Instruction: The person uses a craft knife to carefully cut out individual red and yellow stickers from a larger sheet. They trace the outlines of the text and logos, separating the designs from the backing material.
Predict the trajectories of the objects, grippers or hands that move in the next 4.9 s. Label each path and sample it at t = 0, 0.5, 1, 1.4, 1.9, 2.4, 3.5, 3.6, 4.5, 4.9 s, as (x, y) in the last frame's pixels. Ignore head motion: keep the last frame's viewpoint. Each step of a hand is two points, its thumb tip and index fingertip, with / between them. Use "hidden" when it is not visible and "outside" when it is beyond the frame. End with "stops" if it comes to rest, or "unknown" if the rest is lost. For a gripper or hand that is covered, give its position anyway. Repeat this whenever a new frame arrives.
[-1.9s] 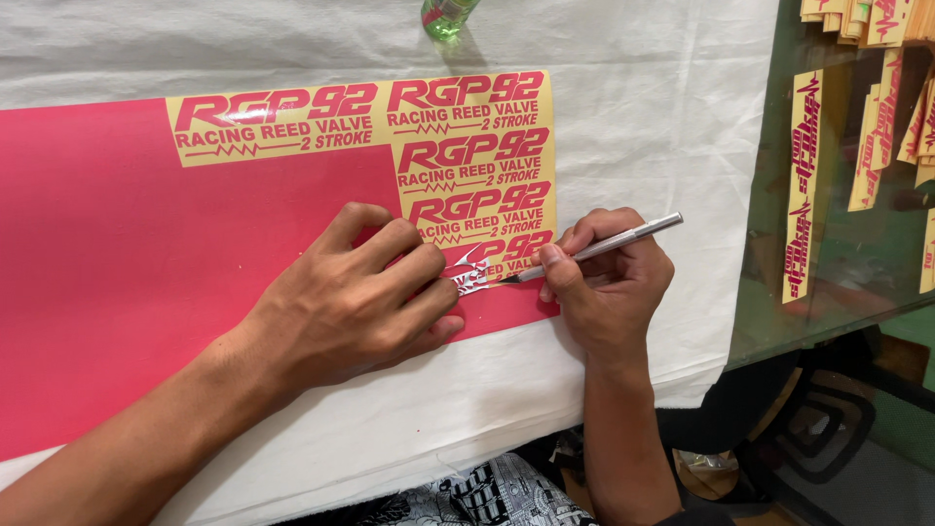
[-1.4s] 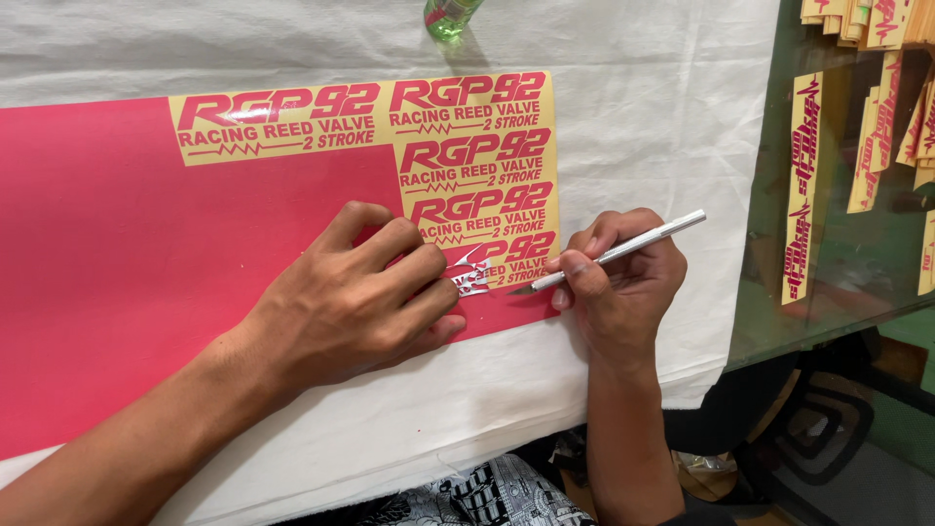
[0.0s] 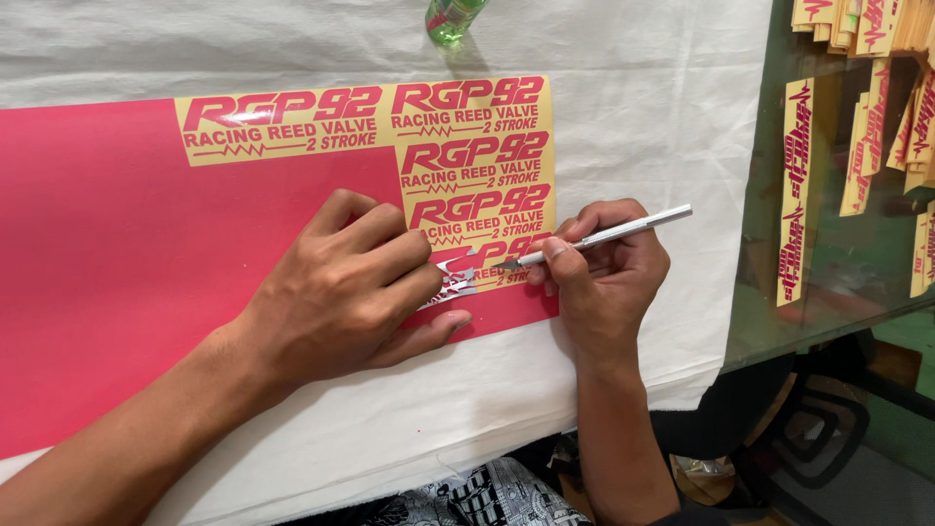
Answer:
silver craft knife: (593, 240) (576, 248) stops
right hand: (550, 243)/(576, 250) (532, 250)/(558, 257) (531, 251)/(558, 256) (530, 252)/(559, 256) (537, 252)/(564, 257) (530, 254)/(556, 258) stops

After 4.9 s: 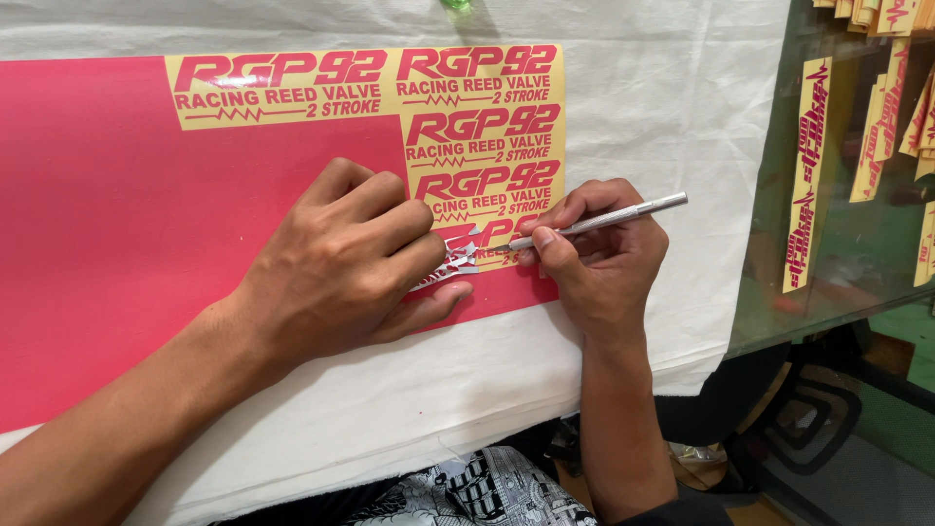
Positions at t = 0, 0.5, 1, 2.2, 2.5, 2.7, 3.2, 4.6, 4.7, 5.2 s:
silver craft knife: (590, 224) (590, 224) (589, 222) (587, 224) (590, 225) (589, 229) (574, 237) (593, 213) (587, 215) (596, 212)
left hand: (484, 289)/(416, 265) (483, 291)/(412, 267) (484, 292)/(412, 267) (483, 292)/(415, 264) (479, 290)/(412, 266) (478, 291)/(411, 267) (459, 271)/(409, 272) (461, 265)/(408, 268) (462, 266)/(408, 268) (469, 264)/(407, 265)
right hand: (538, 229)/(566, 230) (540, 228)/(566, 232) (538, 228)/(566, 232) (538, 228)/(566, 233) (543, 230)/(569, 232) (539, 238)/(567, 237) (523, 248)/(550, 244) (549, 209)/(572, 216) (542, 214)/(566, 221) (553, 210)/(574, 218)

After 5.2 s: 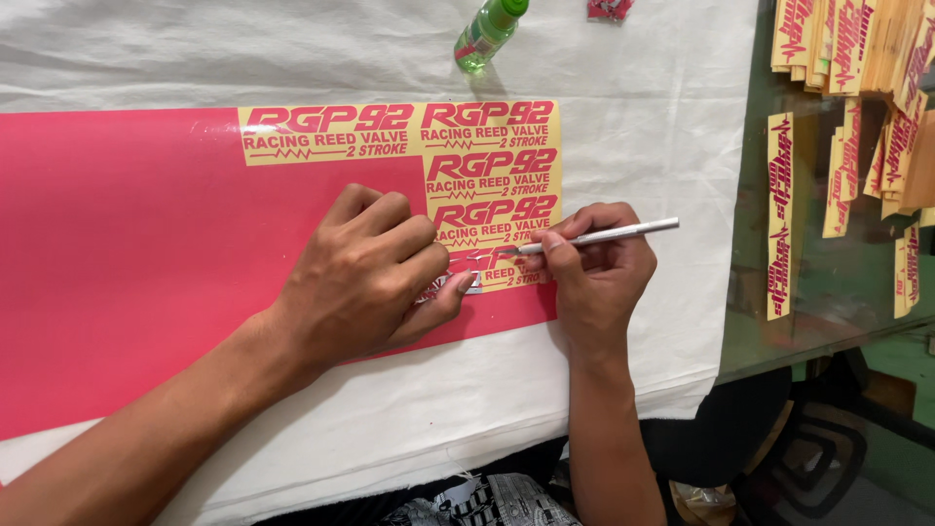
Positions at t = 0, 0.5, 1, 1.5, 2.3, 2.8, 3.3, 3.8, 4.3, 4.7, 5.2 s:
silver craft knife: (587, 238) (603, 250) (572, 255) (569, 252) (571, 252) (581, 263) (571, 253) (569, 261) (566, 265) (557, 266) (555, 265)
lacy strip of excess vinyl: (454, 275) (447, 278) (438, 283) (437, 281) (436, 279) (428, 280) (427, 285) (429, 281) (427, 282) (422, 283) (420, 286)
left hand: (476, 281)/(422, 282) (442, 312)/(397, 304) (432, 305)/(388, 294) (432, 298)/(386, 294) (434, 295)/(384, 294) (430, 296)/(376, 295) (409, 288)/(366, 297) (412, 283)/(360, 301) (411, 284)/(358, 301) stops
right hand: (550, 237)/(568, 243) (567, 253)/(586, 257) (537, 250)/(556, 259) (534, 249)/(552, 258) (537, 252)/(554, 258) (538, 256)/(561, 263) (540, 247)/(555, 259) (531, 259)/(550, 265) (532, 259)/(549, 269) (520, 262)/(537, 272) (518, 262)/(535, 268)

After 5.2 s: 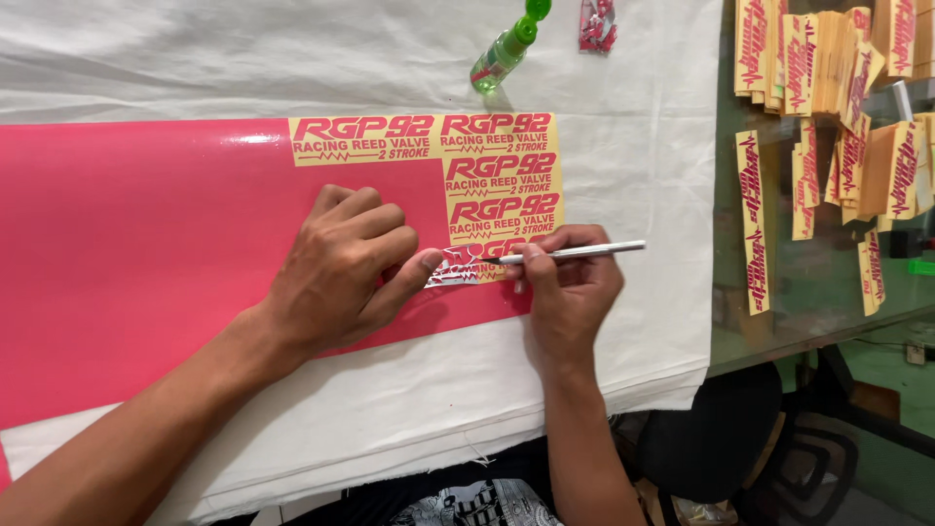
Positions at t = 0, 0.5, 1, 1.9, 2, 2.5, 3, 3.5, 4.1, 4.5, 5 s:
silver craft knife: (562, 253) (561, 251) (553, 248) (551, 248) (555, 250) (560, 258) (548, 263) (567, 251) (593, 213) (576, 240) (573, 243)
lacy strip of excess vinyl: (450, 267) (442, 267) (437, 266) (420, 266) (420, 264) (431, 265) (432, 265) (432, 266) (442, 259) stops
left hand: (441, 261)/(389, 280) (419, 245)/(378, 277) (419, 244)/(379, 275) (450, 280)/(369, 285) (447, 276)/(369, 284) (431, 259)/(366, 283) (430, 258)/(365, 281) (420, 256)/(367, 278) (418, 309)/(391, 300) (417, 302)/(379, 297) (414, 300)/(380, 296)
right hand: (531, 250)/(545, 256) (534, 247)/(546, 255) (524, 245)/(539, 251) (523, 244)/(536, 252) (526, 248)/(543, 256) (529, 257)/(546, 265) (516, 263)/(530, 269) (541, 252)/(555, 255) (569, 213)/(583, 219) (546, 239)/(564, 250) (542, 242)/(561, 250)

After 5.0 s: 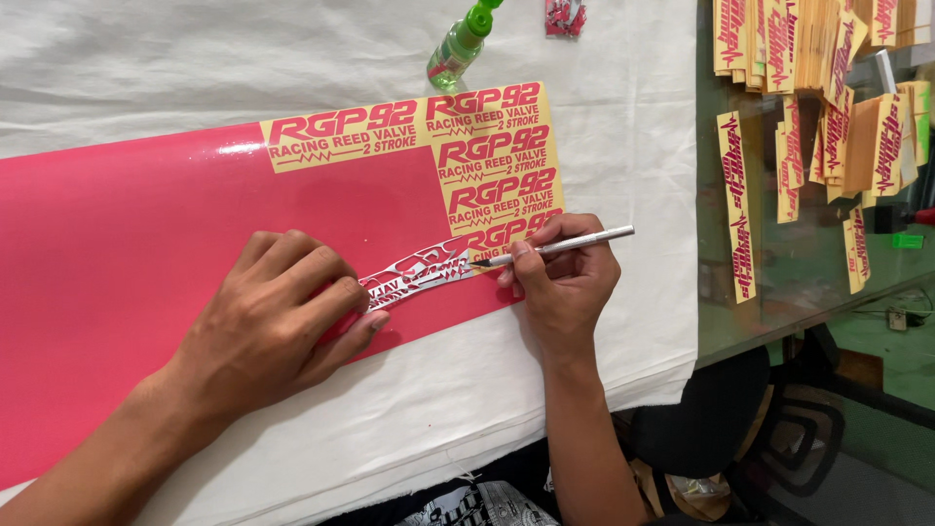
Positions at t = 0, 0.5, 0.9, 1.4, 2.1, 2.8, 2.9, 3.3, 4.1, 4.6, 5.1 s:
lacy strip of excess vinyl: (416, 272) (414, 273) (417, 270) (414, 271) (412, 274) (405, 276) (404, 276) (403, 277) (405, 276) (398, 278) (397, 279)
left hand: (384, 320)/(347, 317) (386, 321)/(346, 318) (391, 320)/(357, 313) (385, 318)/(350, 314) (382, 316)/(350, 314) (369, 307)/(338, 310) (369, 309)/(335, 308) (371, 306)/(337, 309) (371, 304)/(337, 307) (368, 298)/(326, 309) (364, 298)/(319, 308)

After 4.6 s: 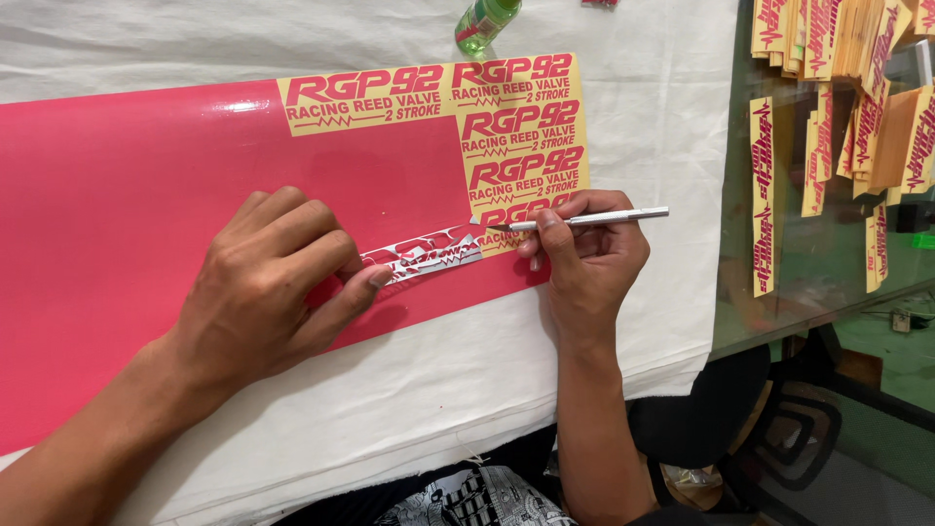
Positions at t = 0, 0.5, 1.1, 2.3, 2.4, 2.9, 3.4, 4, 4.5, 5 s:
silver craft knife: (580, 219) (578, 224) (578, 226) (613, 209) (628, 215) (643, 221) (645, 232) (642, 232) (642, 234) (651, 236)
lacy strip of excess vinyl: (419, 254) (418, 255) (417, 254) (449, 287) (552, 269) outside outside outside outside outside
left hand: (387, 273)/(343, 283) (383, 273)/(336, 282) (380, 270)/(336, 282) (453, 325)/(441, 305) (557, 302)/(524, 291) outside outside outside outside outside
right hand: (545, 216)/(563, 225) (541, 223)/(558, 235) (542, 223)/(560, 235) (593, 201)/(601, 212) (612, 211)/(621, 222) (630, 218)/(635, 229) (640, 224)/(639, 239) (634, 222)/(637, 240) (633, 229)/(637, 241) (641, 229)/(646, 242)

